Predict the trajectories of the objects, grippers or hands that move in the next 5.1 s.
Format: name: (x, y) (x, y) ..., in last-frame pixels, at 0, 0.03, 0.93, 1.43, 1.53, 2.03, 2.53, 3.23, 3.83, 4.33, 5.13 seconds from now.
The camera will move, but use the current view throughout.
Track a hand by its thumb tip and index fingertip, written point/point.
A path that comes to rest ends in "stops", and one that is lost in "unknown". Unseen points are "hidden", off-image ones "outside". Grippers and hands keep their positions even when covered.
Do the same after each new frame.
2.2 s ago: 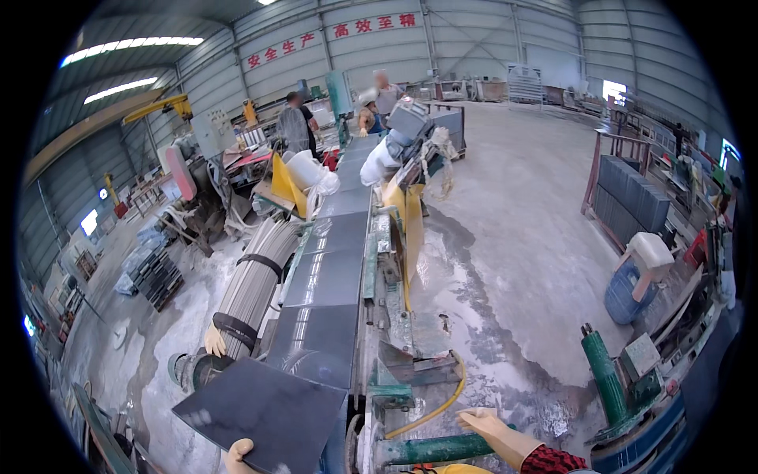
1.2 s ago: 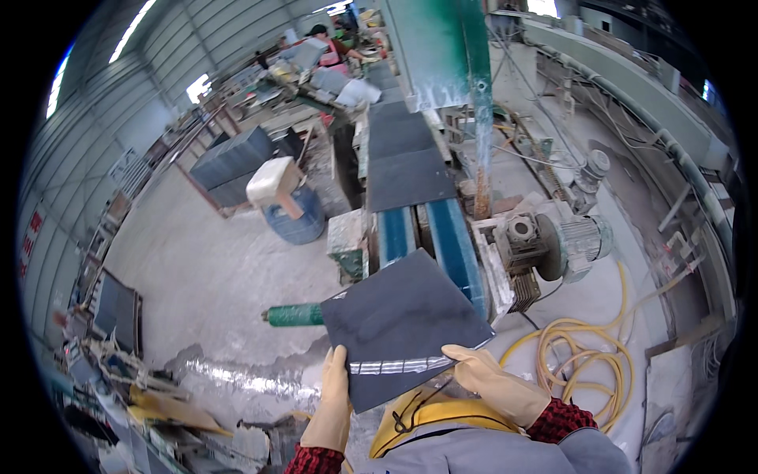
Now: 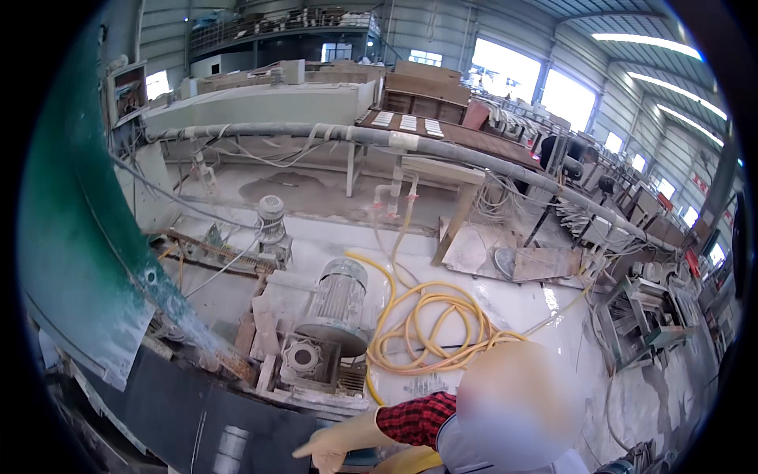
dark grey square stone tile: (251, 441) (246, 437) (235, 434) (189, 439) stops
right hand: (290, 451)/(312, 465) (288, 455)/(310, 468) (284, 444)/(294, 452) (354, 446)/(350, 458) (361, 450)/(361, 462) outside outside outside outside outside outside

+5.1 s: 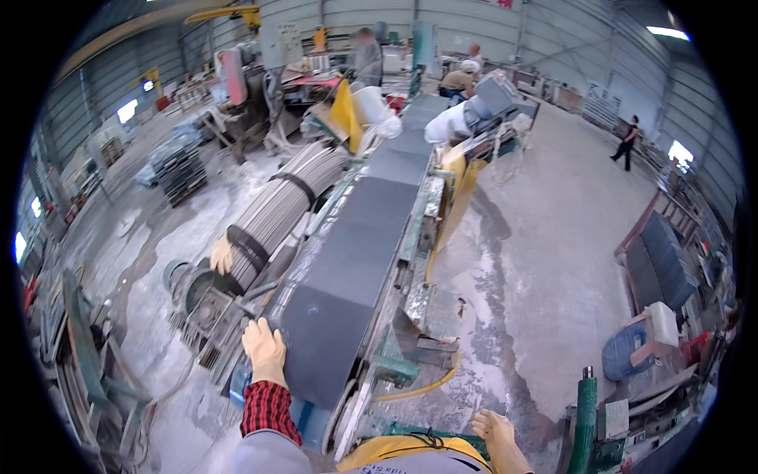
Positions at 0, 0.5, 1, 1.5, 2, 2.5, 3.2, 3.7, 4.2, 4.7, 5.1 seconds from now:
dark grey square stone tile: (317, 344) (317, 344) (317, 344) (309, 350) (305, 331) (302, 343) outside outside outside outside outside
left hand: (278, 332)/(262, 319) (268, 342)/(255, 328) (245, 379)/(228, 371) (265, 378)/(267, 378) (250, 338)/(264, 334) (271, 359)/(279, 341) outside/(446, 451) outside outside outside (624, 462)/(616, 463)
right hand: (490, 411)/(484, 412) (478, 404)/(472, 405) (478, 410)/(472, 410) (466, 407)/(458, 407) (480, 411)/(474, 411) (472, 425)/(465, 425) outside/(504, 469) outside outside outside outside

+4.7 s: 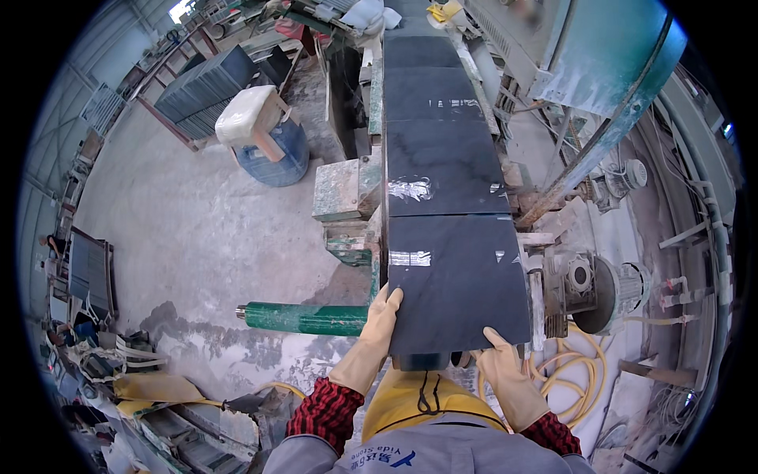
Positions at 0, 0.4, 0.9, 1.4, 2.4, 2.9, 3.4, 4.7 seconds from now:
left hand: (402, 291)/(408, 280) (361, 258)/(365, 261) (321, 419)/(321, 408) outside outside outside outside outside
right hand: (486, 330)/(484, 317) (492, 325)/(482, 341) (444, 317)/(435, 297) (436, 312)/(434, 287) (309, 407)/(301, 400) (293, 406)/(288, 397) (326, 403)/(319, 398) (333, 419)/(328, 408)

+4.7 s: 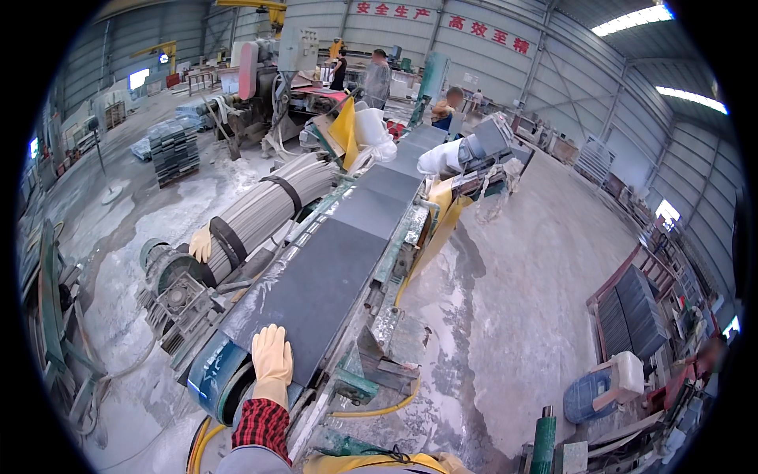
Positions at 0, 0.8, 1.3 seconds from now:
right hand: (428, 462)/(431, 455) (473, 348)/(489, 320) (432, 407)/(430, 394)

